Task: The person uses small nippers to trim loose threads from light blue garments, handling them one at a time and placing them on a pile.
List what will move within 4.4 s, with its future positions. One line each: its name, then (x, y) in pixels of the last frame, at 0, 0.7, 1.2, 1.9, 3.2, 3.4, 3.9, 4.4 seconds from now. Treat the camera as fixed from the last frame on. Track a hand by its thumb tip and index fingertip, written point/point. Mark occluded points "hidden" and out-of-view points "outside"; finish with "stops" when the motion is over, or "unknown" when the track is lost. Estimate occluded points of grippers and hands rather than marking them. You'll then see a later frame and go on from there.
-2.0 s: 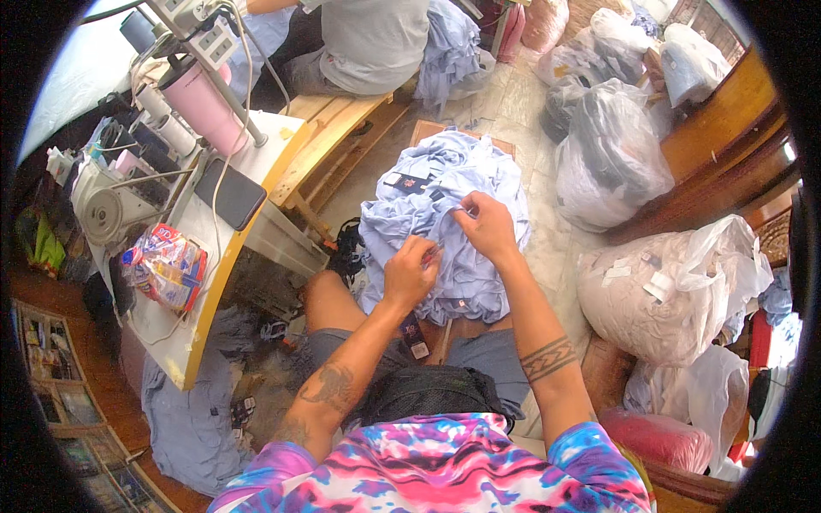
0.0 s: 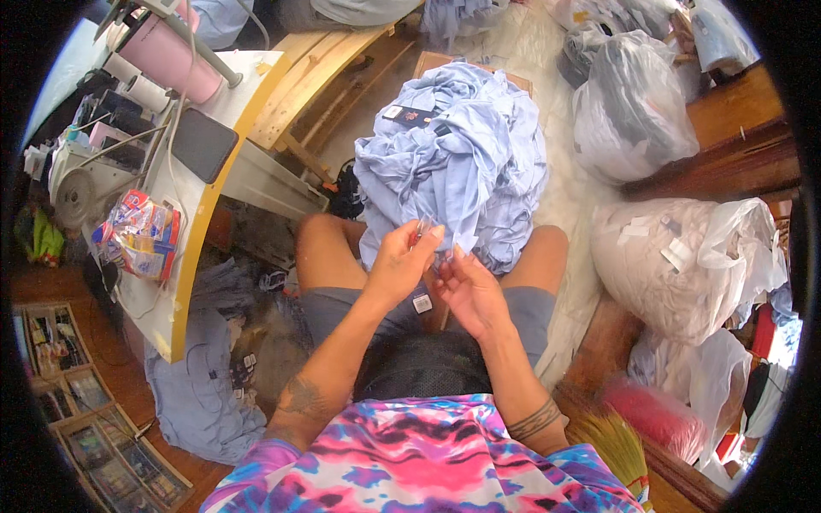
small metal thread nippers: (419, 232) (448, 275) (446, 270) (437, 266) (430, 263) stops
left hand: (438, 231)/(439, 245) (439, 281)/(462, 292) (440, 278)/(458, 289) (428, 270)/(446, 282) (429, 261)/(437, 280) (421, 249)/(430, 267) (420, 261)/(435, 278) (425, 255)/(440, 274)
right hand: (462, 250)/(459, 255) (469, 260)/(458, 262) (464, 263)/(456, 262) (451, 266)/(448, 257) (443, 263)/(446, 252) (440, 268)/(443, 256) (447, 261)/(435, 254) (449, 257)/(434, 254)

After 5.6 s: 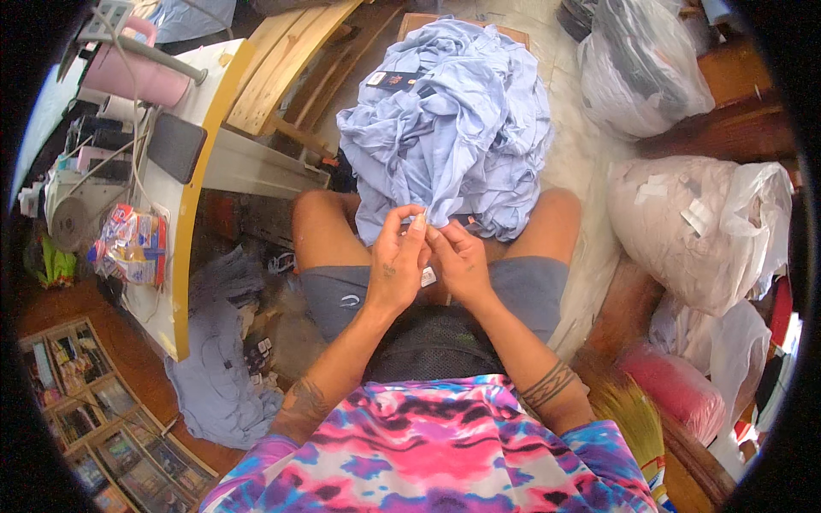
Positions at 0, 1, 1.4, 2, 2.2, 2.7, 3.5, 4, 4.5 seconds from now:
small metal thread nippers: (422, 219) (417, 193) (420, 166) (419, 145) (417, 150) (424, 128) (430, 171) (411, 166) (393, 176)
light blue shirt with hang tags: (430, 139) (441, 129) (437, 128) (441, 128) (441, 129) (443, 127) (425, 122) (421, 132) (418, 143)
left hand: (419, 220)/(424, 216) (416, 190)/(423, 195) (413, 158)/(426, 165) (413, 139)/(427, 139) (411, 146)/(425, 148) (419, 127)/(429, 144) (423, 174)/(437, 172) (407, 163)/(416, 170) (388, 176)/(394, 184)
right hand: (431, 230)/(423, 232) (427, 240)/(426, 241) (421, 244)/(423, 249) (415, 257)/(414, 259) (420, 257)/(420, 257) (420, 268)/(423, 267) (445, 195)/(449, 182) (432, 222)/(436, 215) (419, 261)/(419, 251)

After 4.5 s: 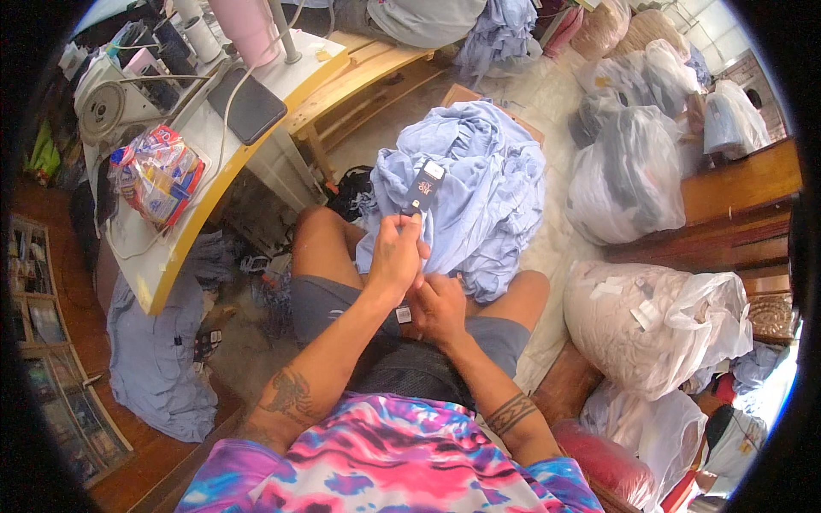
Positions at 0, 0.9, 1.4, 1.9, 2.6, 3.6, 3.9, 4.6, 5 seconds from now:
small metal thread nippers: (417, 218) (380, 232) (397, 163) (422, 209) (415, 244) (417, 252) (417, 245) (407, 235) (395, 227)
light blue shirt with hang tags: (444, 199) (438, 193) (459, 181) (472, 172) (484, 185) (469, 191) (465, 189) (452, 192) (452, 196)
left hand: (415, 217)/(413, 225) (381, 230)/(375, 228) (415, 160)/(410, 173) (441, 215)/(434, 227) (430, 250)/(426, 258) (421, 255)/(426, 257) (422, 246)/(426, 249) (411, 235)/(408, 240) (403, 231)/(404, 235)
right hand: (410, 296)/(414, 288) (427, 221)/(435, 191) (502, 130)/(507, 140) (495, 234)/(497, 242) (440, 246)/(425, 249) (436, 253)/(428, 260) (447, 256)/(438, 260) (456, 272)/(443, 274) (464, 285)/(450, 287)

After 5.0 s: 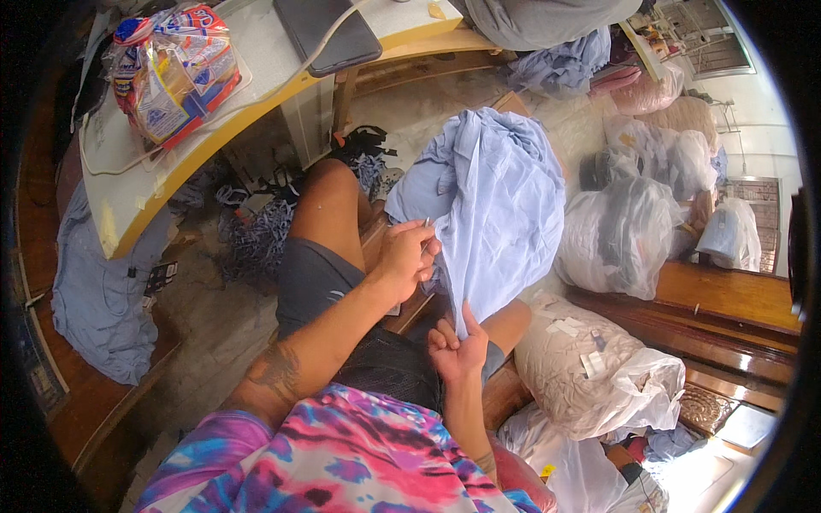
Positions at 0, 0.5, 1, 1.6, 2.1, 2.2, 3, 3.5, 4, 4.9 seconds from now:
small metal thread nippers: (426, 224) (425, 225) (432, 250) (428, 251) (433, 257) (430, 256) (418, 259) (464, 240) (465, 193) (438, 240)
light blue shirt with hang tags: (494, 215) (495, 215) (501, 209) (494, 204) (493, 202) (492, 201) (491, 206) (501, 210) (511, 213) (504, 209)
left hand: (433, 231)/(433, 236) (433, 231)/(439, 232) (434, 258)/(442, 245) (434, 257)/(440, 249) (435, 259)/(434, 261) (432, 255)/(431, 258) (424, 264)/(429, 266) (482, 254)/(481, 245) (501, 213)/(491, 211) (451, 244)/(449, 242)
right hand: (470, 304)/(458, 301) (462, 309)/(453, 312) (457, 251)/(425, 270) (448, 253)/(454, 251) (448, 264)/(457, 260) (450, 266)/(461, 262) (466, 277)/(457, 281) (506, 271)/(490, 294) (533, 248)/(509, 258) (483, 273)/(481, 271)

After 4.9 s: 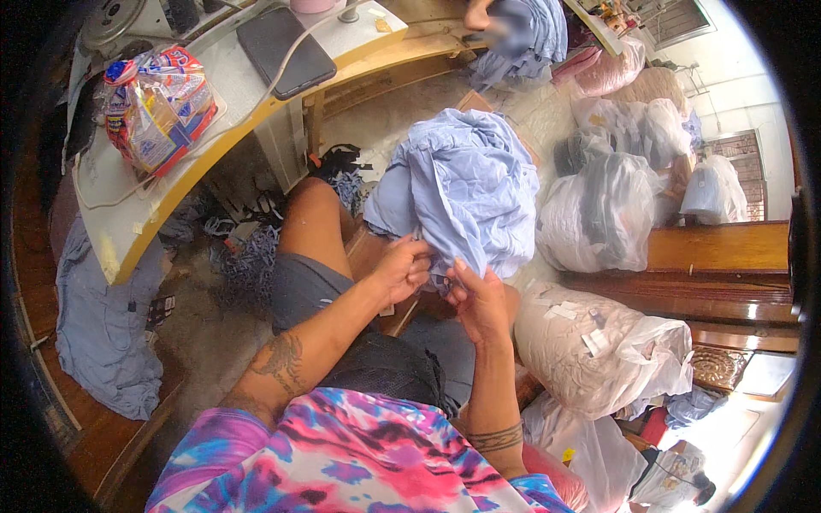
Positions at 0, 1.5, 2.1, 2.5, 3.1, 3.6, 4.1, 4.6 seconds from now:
small metal thread nippers: (416, 239) (414, 248) (397, 250) (395, 251) (397, 252) (396, 252) (396, 250) (393, 245)
light blue shirt with hang tags: (472, 199) (460, 200) (450, 199) stops
left hand: (428, 241)/(427, 239) (418, 257)/(416, 262) (402, 256)/(410, 263) (401, 256)/(405, 266) (403, 259)/(404, 262) (403, 259)/(404, 261) (403, 259)/(401, 256) (400, 252)/(402, 250)
right hand: (461, 261)/(460, 260) (431, 250)/(421, 249) (425, 262)/(414, 263) (423, 263)/(411, 262) (420, 263)/(409, 252) (424, 260)/(410, 259) (415, 264)/(417, 249) (412, 267)/(416, 248)

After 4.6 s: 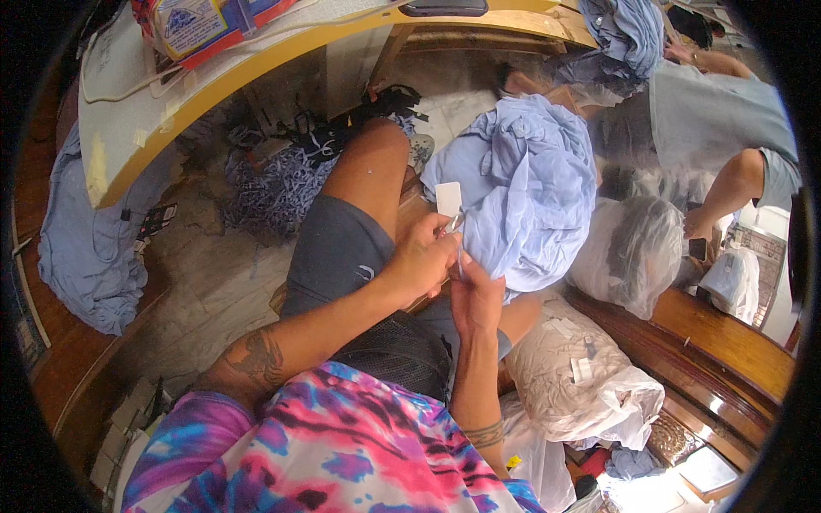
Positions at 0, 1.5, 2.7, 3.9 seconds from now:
small metal thread nippers: (453, 226) (457, 214) (466, 214) (461, 224)
light blue shirt with hang tags: (523, 195) (540, 184) (549, 203) (539, 196)
left hand: (459, 236)/(460, 234) (460, 223)/(464, 198) (474, 225)/(473, 222) (471, 237)/(471, 221)
right hand: (466, 257)/(474, 235) (476, 213)/(465, 200) (483, 236)/(488, 212) (471, 247)/(478, 231)

